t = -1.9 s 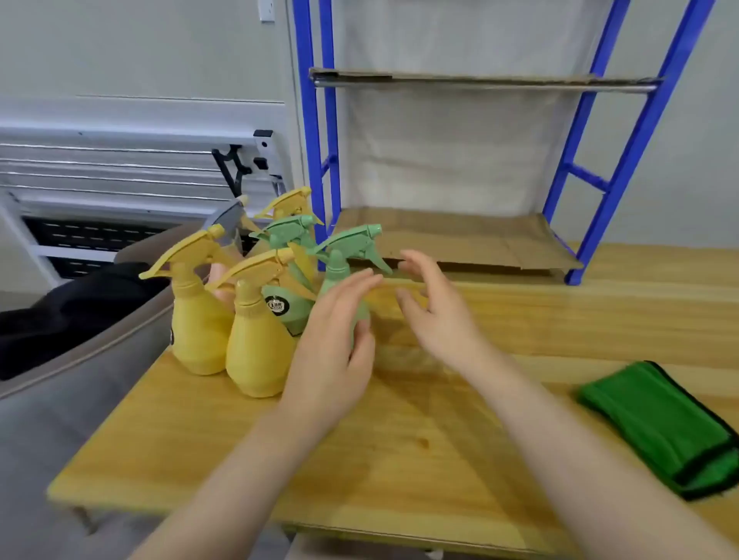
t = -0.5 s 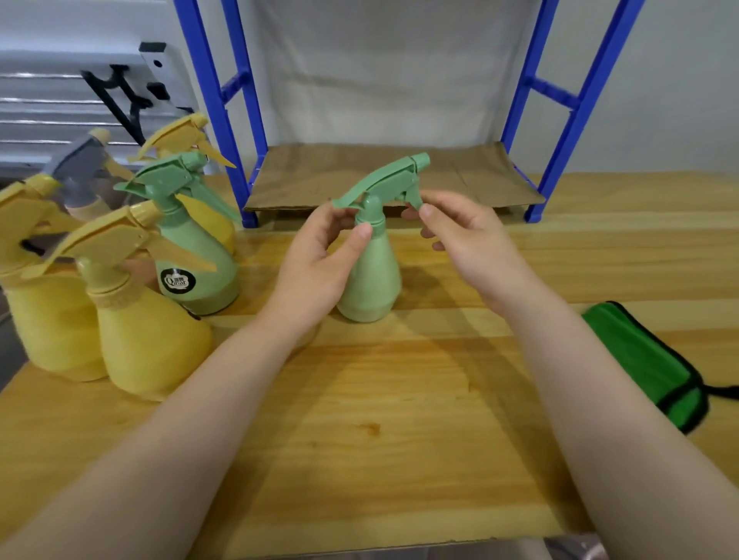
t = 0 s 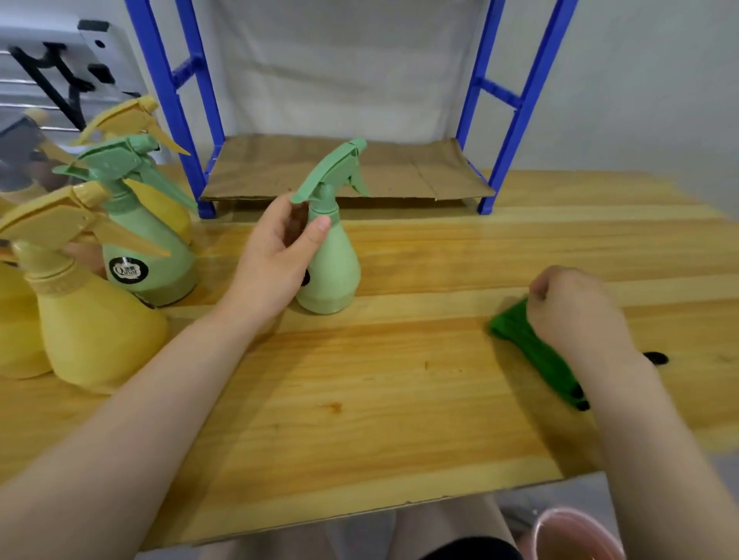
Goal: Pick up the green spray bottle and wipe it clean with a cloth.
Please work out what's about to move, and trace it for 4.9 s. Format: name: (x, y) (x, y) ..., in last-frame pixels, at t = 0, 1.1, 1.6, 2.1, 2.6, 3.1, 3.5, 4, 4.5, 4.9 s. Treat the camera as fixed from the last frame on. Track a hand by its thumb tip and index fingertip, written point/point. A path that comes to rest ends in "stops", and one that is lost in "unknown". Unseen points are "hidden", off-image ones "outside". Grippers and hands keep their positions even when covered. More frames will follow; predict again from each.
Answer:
green spray bottle: (329, 245) (307, 233) (322, 232) (308, 220) (278, 205) (314, 217) (325, 226) (287, 203) (305, 225) (322, 250)
green cloth with black trim: (540, 346) (357, 223) (342, 235) (323, 222) (319, 228) (332, 236) (339, 242) (338, 238) (342, 251) (342, 257)
left hand: (327, 217)/(329, 195) (301, 203)/(305, 188) (329, 219)/(330, 196) (310, 206)/(311, 187) (260, 182)/(266, 164) (302, 197)/(320, 185) (320, 206)/(332, 193) (253, 168)/(264, 156) (279, 186)/(304, 175) (314, 217)/(342, 205)
right hand: (538, 294)/(535, 292) (385, 179)/(375, 176) (355, 213)/(347, 203) (316, 240)/(321, 193) (316, 247)/(325, 200) (329, 230)/(322, 201) (326, 228)/(318, 216) (336, 230)/(322, 205) (334, 223)/(313, 229) (322, 230)/(313, 227)

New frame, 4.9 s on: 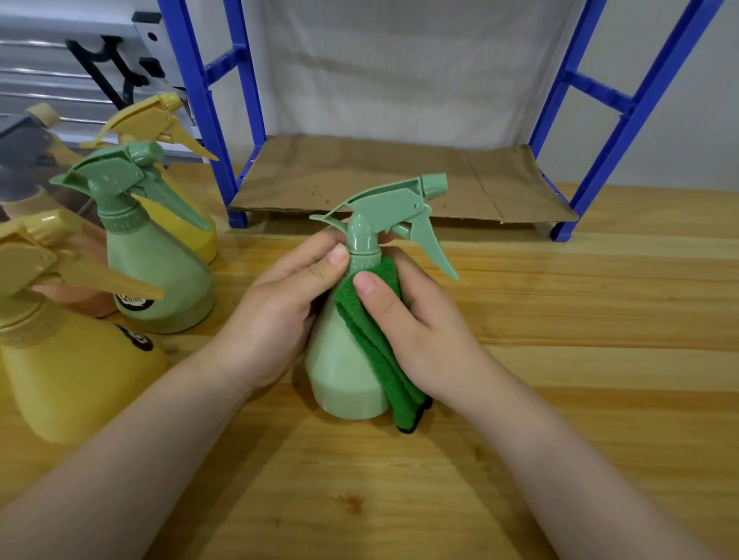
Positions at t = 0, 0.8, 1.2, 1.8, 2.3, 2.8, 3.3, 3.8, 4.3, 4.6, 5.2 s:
green spray bottle: (352, 306) (327, 261) (307, 243) (367, 307) (336, 280) (322, 259) (345, 243) (354, 258) (351, 273) (335, 250) (376, 288)
green cloth with black trim: (376, 337) (359, 316) (360, 325) (374, 342) (381, 319) (388, 306) (382, 292) (375, 317) (384, 327) (400, 315) (394, 330)
left hand: (347, 255)/(385, 240) (320, 219)/(338, 196) (284, 190)/(300, 169) (359, 254)/(393, 233) (321, 224)/(348, 203) (289, 201)/(318, 184) (337, 233)/(332, 208) (357, 252)/(365, 216) (350, 248)/(359, 215) (308, 220)/(319, 185) (381, 266)/(380, 232)
right hand: (355, 274)/(344, 266) (334, 297)/(349, 237) (355, 290)/(347, 250) (347, 290)/(349, 254) (348, 301)/(352, 252) (335, 343)/(359, 250) (332, 321)/(393, 232) (387, 250)/(366, 219) (382, 260)/(363, 244) (403, 247)/(370, 246) (407, 243)/(365, 239)

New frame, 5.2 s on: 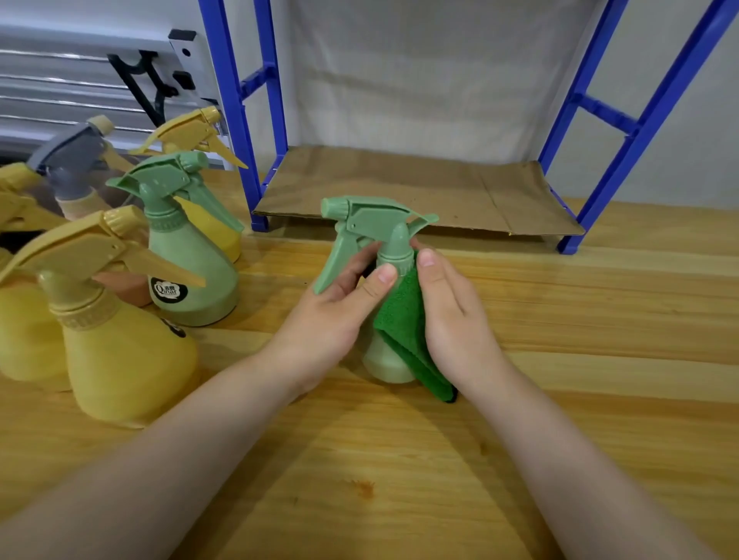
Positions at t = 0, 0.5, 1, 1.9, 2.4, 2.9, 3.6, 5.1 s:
green spray bottle: (393, 289) (372, 264) (369, 256) (373, 268) (405, 314) (383, 329) (386, 323) (351, 290)
green cloth with black trim: (408, 329) (423, 324) (429, 351) (428, 308) (468, 245) (420, 271) (456, 290) (417, 302)
left hand: (399, 269)/(397, 238) (354, 234)/(373, 204) (353, 230)/(369, 195) (366, 238)/(378, 207) (412, 288)/(436, 261) (399, 288)/(421, 256) (398, 284)/(432, 273) (381, 286)/(370, 246)
right hand: (422, 249)/(383, 244) (427, 246)/(386, 264) (422, 286)/(400, 300) (448, 236)/(428, 288) (536, 186)/(464, 223) (399, 217)/(418, 214) (431, 236)/(455, 254) (363, 227)/(424, 231)

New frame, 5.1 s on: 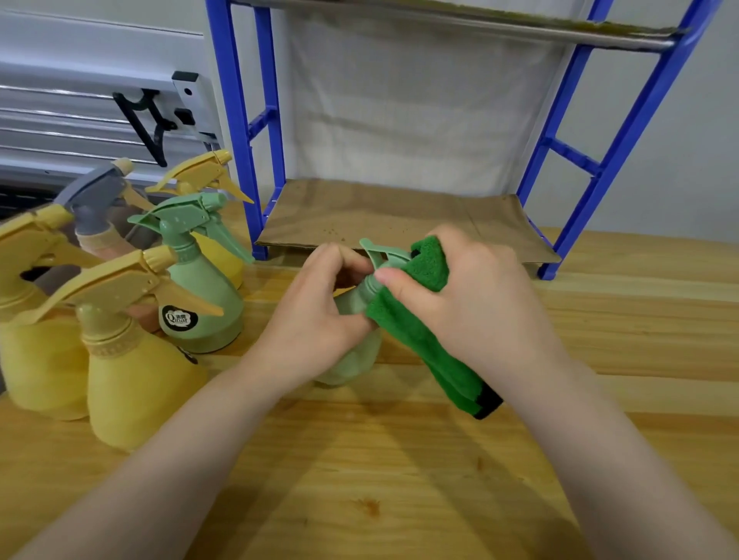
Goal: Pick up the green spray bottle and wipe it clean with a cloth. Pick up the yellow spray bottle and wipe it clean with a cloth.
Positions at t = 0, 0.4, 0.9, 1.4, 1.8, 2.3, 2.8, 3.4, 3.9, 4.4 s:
green spray bottle: (358, 318) (370, 325) (375, 327) (376, 321) (389, 321) (515, 304) (580, 284) stops
green cloth with black trim: (425, 329) (421, 299) (420, 294) (431, 332) (492, 402) (569, 443) stops
left hand: (384, 313)/(375, 277) (393, 306)/(384, 274) (401, 302)/(387, 274) (392, 299)/(378, 272) (404, 300)/(384, 274) (523, 284)/(511, 255) (590, 266)/(581, 242) (526, 299)/(519, 274) (369, 374)/(379, 350) (90, 419)/(52, 384)
right hand: (372, 262)/(423, 264) (405, 225)/(419, 235) (429, 210)/(439, 233) (408, 268)/(420, 271) (448, 338)/(473, 360) (541, 383)/(545, 364) (562, 377)/(559, 378) (565, 380)/(554, 379) (450, 365)/(438, 362) (167, 386)/(174, 335)

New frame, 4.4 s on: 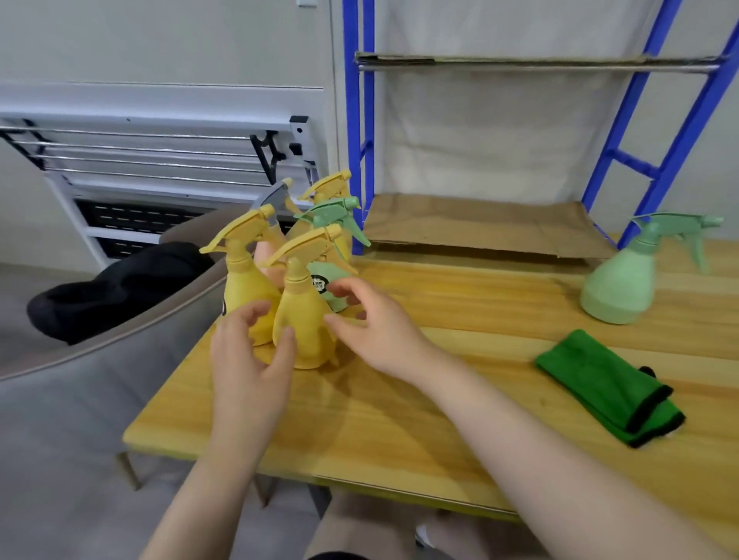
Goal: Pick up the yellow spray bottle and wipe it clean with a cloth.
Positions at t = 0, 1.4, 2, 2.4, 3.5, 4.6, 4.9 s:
green cloth with black trim: (610, 387) (601, 387) (536, 287) (494, 294) (504, 285) (514, 293) (511, 302)
yellow spray bottle: (303, 303) (484, 275) (463, 276) (466, 271) (447, 259) (453, 253) (446, 248)
left hand: (289, 326)/(273, 302) (498, 243)/(503, 234) (473, 243)/(474, 235) (484, 251)/(483, 240) (434, 225)/(434, 218) (438, 221)/(450, 207) (428, 213)/(440, 202)
right hand: (325, 315)/(326, 286) (577, 361)/(577, 336) (538, 260)/(527, 255) (490, 279)/(489, 254) (479, 288)/(496, 250) (490, 281)/(494, 245) (491, 279)/(496, 248)

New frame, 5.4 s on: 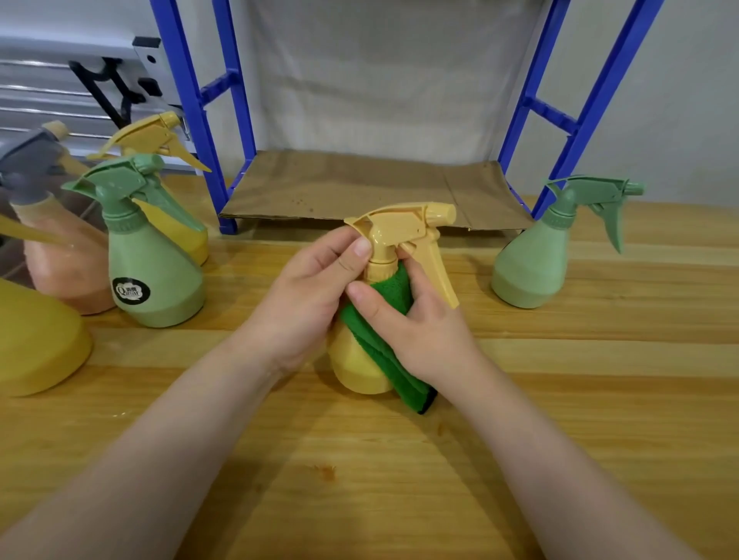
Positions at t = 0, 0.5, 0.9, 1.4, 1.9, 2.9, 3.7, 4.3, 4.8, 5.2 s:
green cloth with black trim: (381, 337) (390, 328) (375, 324) (374, 315) (375, 344) (387, 349) (397, 339) (375, 310) (386, 326) (379, 326)
yellow spray bottle: (372, 303) (388, 282) (365, 283) (314, 233) (352, 294) (318, 248) (379, 282) (352, 263) (369, 278) (353, 261)
left hand: (372, 243)/(401, 235) (416, 283)/(411, 234) (380, 251)/(386, 231) (273, 178)/(290, 171) (363, 246)/(394, 236) (278, 182)/(317, 172) (386, 254)/(391, 233) (342, 225)/(359, 219) (379, 247)/(399, 232) (344, 225)/(367, 210)
right hand: (350, 295)/(369, 275) (361, 275)/(380, 241) (341, 298)/(372, 242) (349, 296)/(387, 229) (346, 297)/(355, 258) (381, 277)/(366, 250) (375, 267)/(374, 243) (348, 311)/(378, 224) (369, 279)/(390, 238) (367, 284)/(372, 250)

